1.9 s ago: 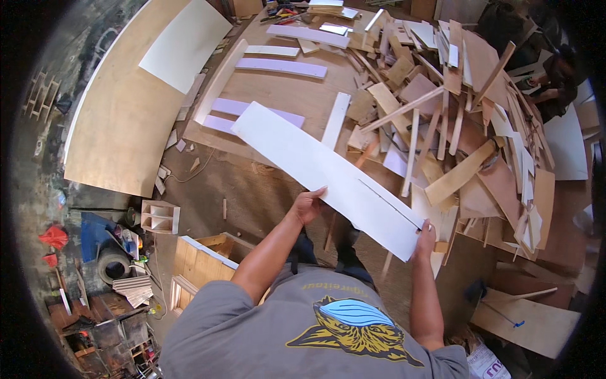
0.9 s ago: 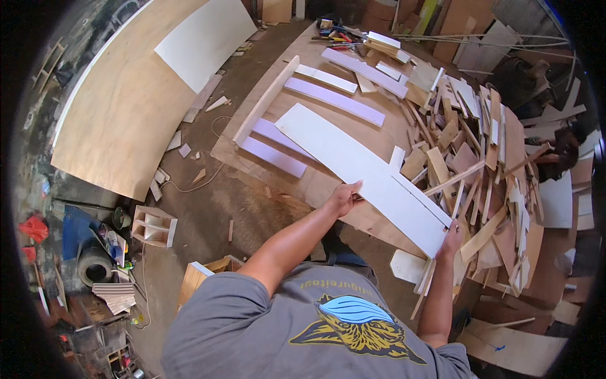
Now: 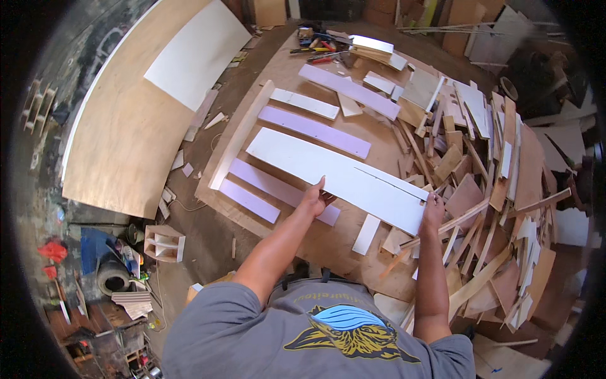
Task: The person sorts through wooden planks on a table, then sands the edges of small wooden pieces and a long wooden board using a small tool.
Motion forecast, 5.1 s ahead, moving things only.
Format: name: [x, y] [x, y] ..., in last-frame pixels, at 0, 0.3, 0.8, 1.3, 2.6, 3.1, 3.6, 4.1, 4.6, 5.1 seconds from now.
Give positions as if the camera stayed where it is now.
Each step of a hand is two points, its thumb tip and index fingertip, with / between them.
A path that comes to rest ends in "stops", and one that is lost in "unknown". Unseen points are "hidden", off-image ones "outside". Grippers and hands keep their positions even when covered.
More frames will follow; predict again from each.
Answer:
long white board with a slit: [339, 175] [342, 183] [367, 204] [390, 250] [486, 308] [496, 266] [499, 257] stops
left hand: [322, 176]/[330, 179] [329, 183]/[337, 185] [355, 212]/[366, 214] [374, 270]/[380, 263] [454, 349]/[457, 340] [456, 305]/[452, 300] [438, 309]/[433, 303] [483, 315]/[476, 309] [501, 302]/[498, 296] [497, 305]/[496, 298]
right hand: [432, 193]/[428, 193] [440, 203]/[436, 202] [448, 279]/[444, 281] [416, 344]/[417, 343] [446, 345]/[434, 342] [468, 307]/[459, 305] [470, 341]/[466, 341] [506, 330]/[509, 328] [513, 312]/[513, 304] [508, 317]/[506, 308]

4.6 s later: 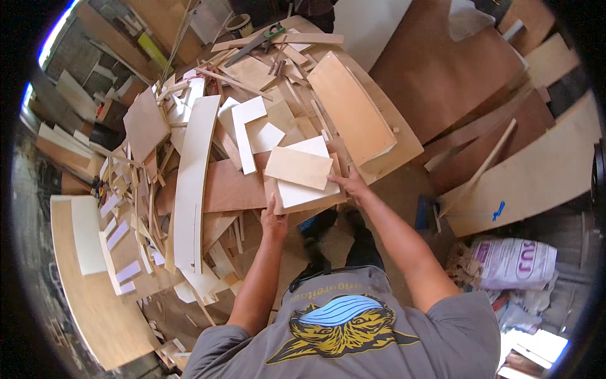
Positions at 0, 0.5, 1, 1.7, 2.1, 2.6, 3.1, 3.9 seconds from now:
stack of small tan, white and brown panels: [302, 173] [304, 178] [299, 217] [295, 233] [292, 237] [290, 232] [293, 216] [299, 193]
white panel with an L-shaped offcut on top: [256, 131] [256, 131] [256, 131] [256, 131] [247, 139] [231, 124] [226, 123] [252, 128]
left hand: [272, 197]/[274, 193] [264, 208]/[271, 199] [258, 239]/[266, 229] [257, 254]/[265, 243] [259, 255]/[266, 244] [258, 252]/[266, 240] [260, 240]/[268, 227] [282, 212]/[291, 206]
right hand: [328, 177]/[339, 165] [326, 191]/[334, 179] [340, 191]/[340, 196] [276, 139]/[285, 135] [266, 137]/[271, 145] [242, 103]/[249, 108] [227, 95]/[235, 98] [295, 134]/[299, 122]

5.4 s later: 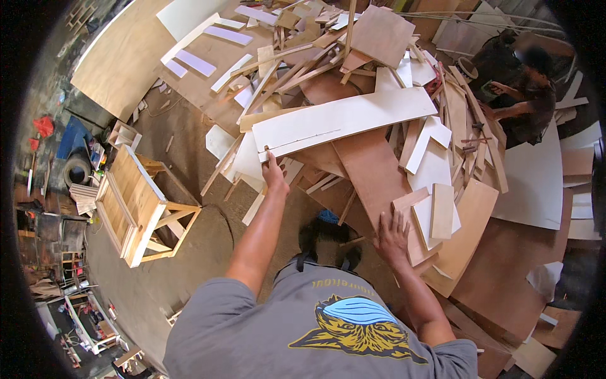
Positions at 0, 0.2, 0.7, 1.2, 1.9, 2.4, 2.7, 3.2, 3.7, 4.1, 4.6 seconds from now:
long white board with a slit: [343, 118] [347, 117] [345, 112] [344, 88] [360, 71] [378, 74] [386, 79] [374, 88] stops
long reddish-brown plywood board: [369, 171] [371, 167] [369, 161] [370, 164] [380, 159] [390, 170] [395, 175] [402, 193] [401, 199] [393, 197] [385, 199]
left hand: [270, 153]/[271, 155] [276, 146]/[277, 151] [286, 141]/[273, 141] [273, 92]/[275, 93] [303, 62]/[304, 63] [325, 61]/[323, 62] [328, 62]/[313, 53] [321, 104]/[318, 90] [316, 101]/[318, 96] [305, 74]/[297, 75] [290, 74]/[285, 77]
right hand: [374, 236]/[382, 214] [370, 219]/[374, 196] [375, 202]/[378, 183] [388, 219]/[388, 191] [414, 222]/[411, 199] [411, 221]/[413, 208] [416, 224]/[420, 219] [428, 243]/[437, 244] [437, 256]/[445, 252] [447, 267]/[453, 262] [461, 289]/[467, 286]

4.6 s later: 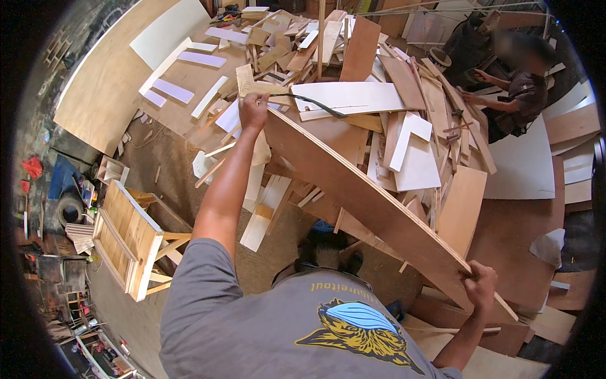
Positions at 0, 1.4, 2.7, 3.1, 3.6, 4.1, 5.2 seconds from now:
long reddish-brown plywood board: [374, 204] [381, 287] [322, 363] [335, 373] [351, 343] [343, 318] [189, 219]
left hand: [268, 93]/[263, 96] [294, 262]/[312, 251] [221, 347]/[232, 334] [233, 346]/[251, 335] [297, 327]/[303, 325] [301, 307]/[307, 307] [189, 245]/[196, 245]
right hand: [464, 275]/[469, 272] [458, 313]/[463, 310] [361, 375]/[367, 372] [362, 374]/[365, 374] [377, 357]/[378, 359] [386, 328]/[388, 327] [289, 275]/[296, 251]

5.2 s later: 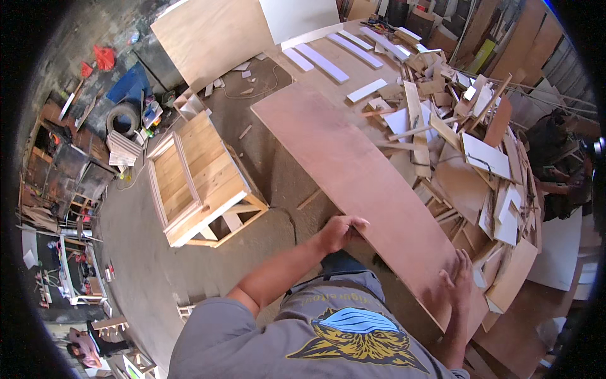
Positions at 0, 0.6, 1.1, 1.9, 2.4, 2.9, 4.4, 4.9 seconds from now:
long reddish-brown plywood board: [365, 194] [356, 147] [322, 118] [290, 73] [284, 46] [259, 26] outside outside
left hand: [360, 220]/[367, 223] [342, 155]/[346, 163] [303, 113]/[307, 124] [270, 71]/[276, 81] [265, 48]/[270, 57] [239, 30]/[252, 39] outside outside
right hand: [440, 274]/[456, 254] [415, 208]/[412, 221] [372, 138]/[379, 154] [330, 72]/[340, 81] [316, 41]/[324, 46] [277, 14]/[285, 15] outside outside

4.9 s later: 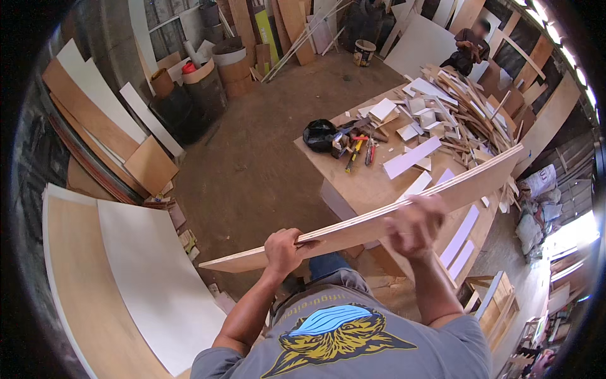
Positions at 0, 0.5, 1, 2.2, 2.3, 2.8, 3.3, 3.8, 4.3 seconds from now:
long reddish-brown plywood board: [365, 227] [355, 182] [331, 163] [288, 70] [295, 68] [317, 58] [328, 66] [336, 78] [341, 78]
left hand: [319, 243]/[302, 242] [285, 188]/[278, 183] [283, 172]/[283, 167] [280, 71]/[287, 75] [288, 68]/[294, 73] [313, 57]/[320, 64] [323, 52]/[336, 51] [330, 63]/[335, 64] [337, 63]/[333, 60]
right hand: [386, 219]/[400, 211] [484, 183]/[483, 179] [452, 175]/[443, 165] [292, 65]/[303, 69] [296, 63]/[307, 68] [320, 52]/[324, 54] [326, 67]/[330, 69] [345, 109]/[347, 115] [358, 161]/[358, 167]

